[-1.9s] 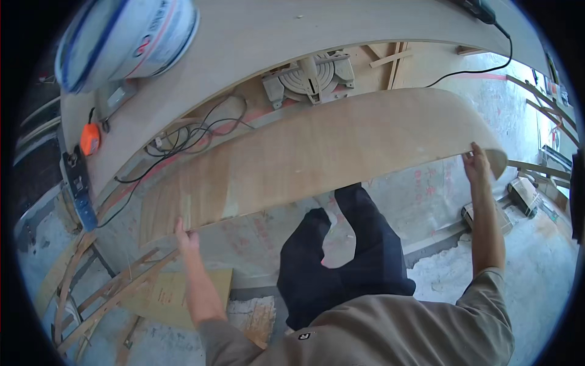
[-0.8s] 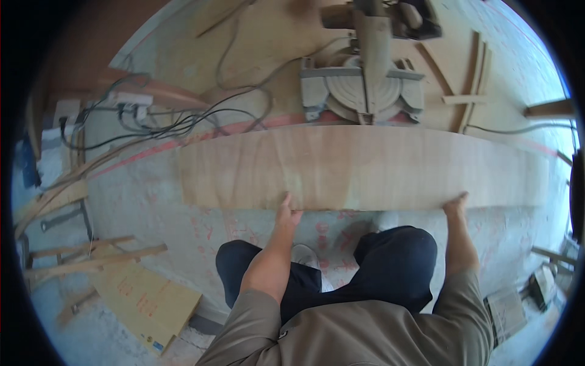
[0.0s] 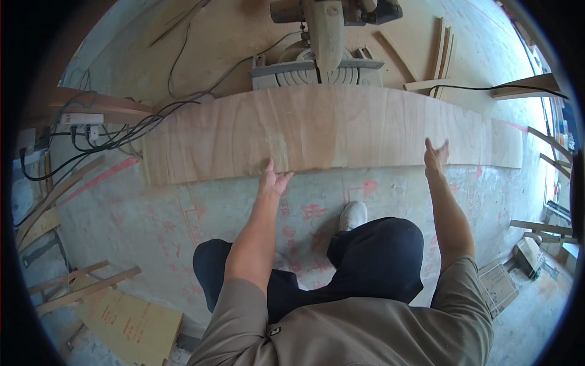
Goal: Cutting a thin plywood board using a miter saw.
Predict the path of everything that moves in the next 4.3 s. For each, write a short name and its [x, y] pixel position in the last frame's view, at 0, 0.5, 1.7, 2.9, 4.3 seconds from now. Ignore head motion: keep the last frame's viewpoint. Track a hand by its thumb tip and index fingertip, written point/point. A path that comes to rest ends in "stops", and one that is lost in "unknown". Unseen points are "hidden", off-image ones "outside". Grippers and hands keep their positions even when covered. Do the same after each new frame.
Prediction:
long thin plywood board: [334, 128] [305, 130] [335, 114] [334, 131] [330, 132]
miter saw head with black handle: [329, 20] [321, 16] [339, 38] [341, 66] [345, 84]
left hand: [268, 155]/[276, 152] [298, 156]/[311, 160] [281, 142]/[285, 141] [289, 159]/[299, 159] [290, 160]/[299, 162]
right hand: [425, 139]/[445, 142] outside [376, 26]/[385, 7] [384, 34]/[395, 40] [410, 69]/[398, 70]

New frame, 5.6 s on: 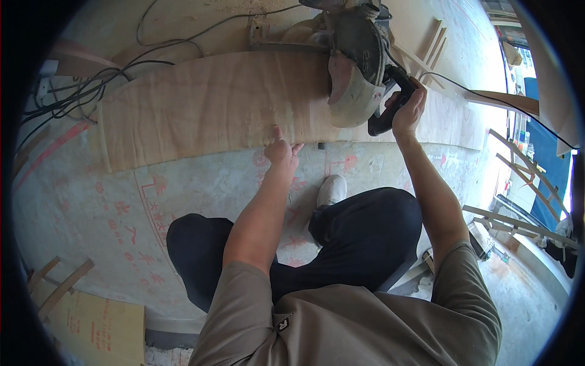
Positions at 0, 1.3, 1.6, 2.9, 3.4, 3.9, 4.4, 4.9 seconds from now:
long thin plywood board: [311, 101] [307, 99] [306, 99] [343, 139] [346, 161] [326, 127] [312, 112] [321, 100]
miter saw head with black handle: [358, 64] [358, 65] [357, 63] [388, 23] stops
left hand: [274, 127]/[280, 131] [279, 125]/[284, 131] [277, 125]/[282, 128] [276, 192]/[306, 173] [209, 200]/[242, 164] [230, 88]/[236, 76] [273, 155]/[275, 160] [275, 132]/[277, 131]
right hand: [422, 89]/[408, 78] [420, 90]/[407, 80] [417, 91]/[407, 80] [414, 149]/[409, 139] [429, 159]/[421, 148] [406, 156]/[414, 155] [392, 150]/[404, 143] [404, 123]/[399, 127]

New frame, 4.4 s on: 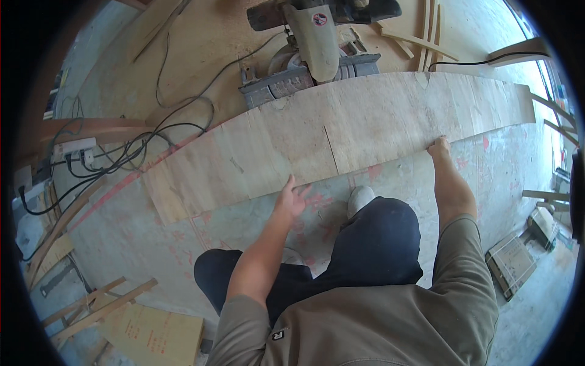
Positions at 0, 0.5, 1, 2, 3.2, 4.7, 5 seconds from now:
long thin plywood board: [329, 128] [333, 114] [326, 113] [319, 115] stops
miter saw head with black handle: [315, 27] [315, 27] [315, 27] [320, 61] [328, 66] [334, 69] [335, 64]
left hand: [294, 178]/[301, 182] [292, 156]/[296, 155] [298, 151]/[302, 150] [301, 153]/[306, 153] stops
right hand: [427, 144]/[438, 135] [429, 112]/[427, 118] [440, 100]/[445, 106] [392, 19]/[378, 27] [393, 32]/[380, 38] [394, 52]/[382, 53] [393, 36]/[381, 39]

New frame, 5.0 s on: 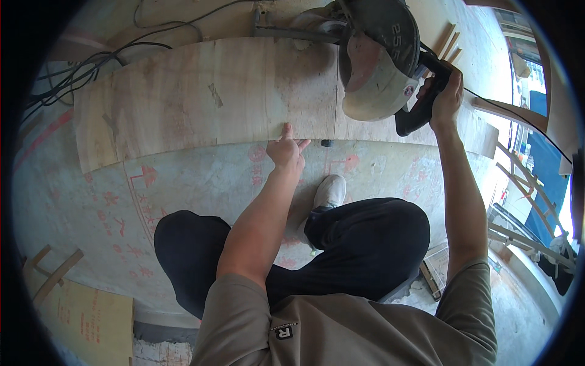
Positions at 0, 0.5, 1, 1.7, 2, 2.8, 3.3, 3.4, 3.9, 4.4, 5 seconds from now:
long thin plywood board: [315, 91] [314, 91] [424, 120] [424, 120] [424, 120] [424, 120] [424, 120] [424, 120] [418, 115] [415, 127] [375, 129]
shorter plywood piece: hidden hidden [208, 94] [211, 93] [211, 94] [210, 93] [216, 94] [219, 91] [218, 100] [228, 108] hidden
miter saw head with black handle: [379, 55] [376, 61] [375, 59] [381, 55] [380, 56] [378, 58] [404, 27] [412, 22] [407, 28] stops
left hand: [289, 124]/[288, 127] [290, 125]/[287, 128] [291, 124]/[288, 126] [289, 122]/[288, 127] [289, 122]/[288, 127] [292, 123]/[291, 125] [285, 122]/[286, 122] [282, 123]/[286, 123] [259, 148]/[246, 146] [255, 153]/[273, 130] unknown
right hand: [459, 72]/[439, 63] [450, 86]/[432, 76] [451, 85]/[434, 74] [459, 72]/[439, 64] [457, 76]/[437, 67] [445, 90]/[429, 79] [471, 11]/[451, 10] [485, 11]/[470, 6] [386, 128]/[379, 134] [382, 147]/[377, 150] [305, 163]/[302, 170]

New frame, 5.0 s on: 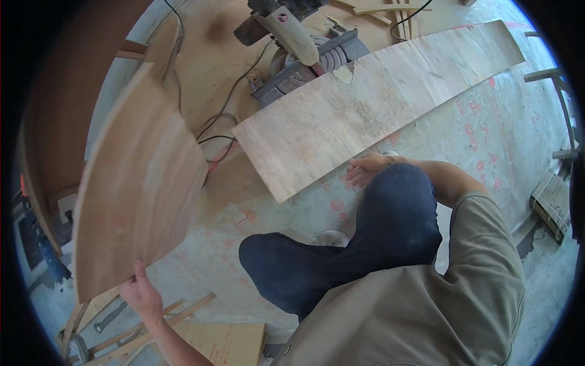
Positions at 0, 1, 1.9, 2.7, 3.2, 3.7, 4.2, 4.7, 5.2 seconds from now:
long thin plywood board: [384, 96] [377, 99] [371, 129] [416, 71] [416, 71] [416, 71] [432, 56] [423, 57] [405, 63]
shorter plywood piece: [137, 188] [170, 280] [184, 277] [211, 233] [322, 164] [336, 147] [339, 129] [320, 124] [323, 122]
left hand: [136, 262]/[131, 257] [132, 337]/[135, 330] [132, 324]/[139, 319] [153, 304]/[154, 302] [259, 245]/[266, 240] [276, 236]/[279, 239] [273, 198]/[273, 202] [249, 190]/[243, 192] [252, 189]/[245, 191]
right hand: [349, 158]/[351, 165] [419, 107]/[403, 92] [380, 99]/[373, 88] [318, 194]/[314, 189] [415, 121]/[416, 116] [424, 114]/[430, 119] [419, 103]/[414, 110] [403, 104]/[399, 112] [383, 137]/[379, 119]

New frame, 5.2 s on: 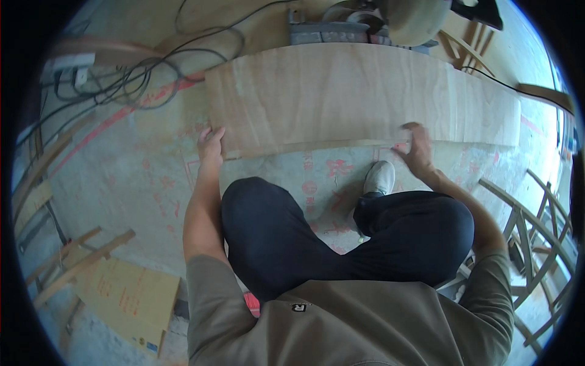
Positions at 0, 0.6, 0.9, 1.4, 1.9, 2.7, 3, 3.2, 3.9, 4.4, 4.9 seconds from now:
shorter plywood piece: [338, 96] [316, 98] [315, 102] [311, 103] [348, 102] [348, 101] [349, 100] [352, 100] [345, 104] [348, 99] [340, 88]
left hand: [222, 128]/[213, 127] [233, 152]/[221, 153] [240, 142]/[232, 142] [238, 145]/[230, 146] [231, 119]/[226, 119] [224, 122]/[216, 121] [227, 111]/[213, 111] [230, 108]/[215, 109] [227, 109]/[218, 112] [228, 106]/[216, 114] [230, 104]/[218, 108]
right hand: [399, 150]/[407, 132] [293, 74]/[283, 41] [301, 77]/[285, 47] [295, 85]/[281, 51] [420, 124]/[434, 107] [436, 109]/[454, 108] [437, 109]/[453, 110] [438, 110]/[453, 110] [439, 159]/[445, 157] [392, 302]/[394, 285] [405, 282]/[394, 272]

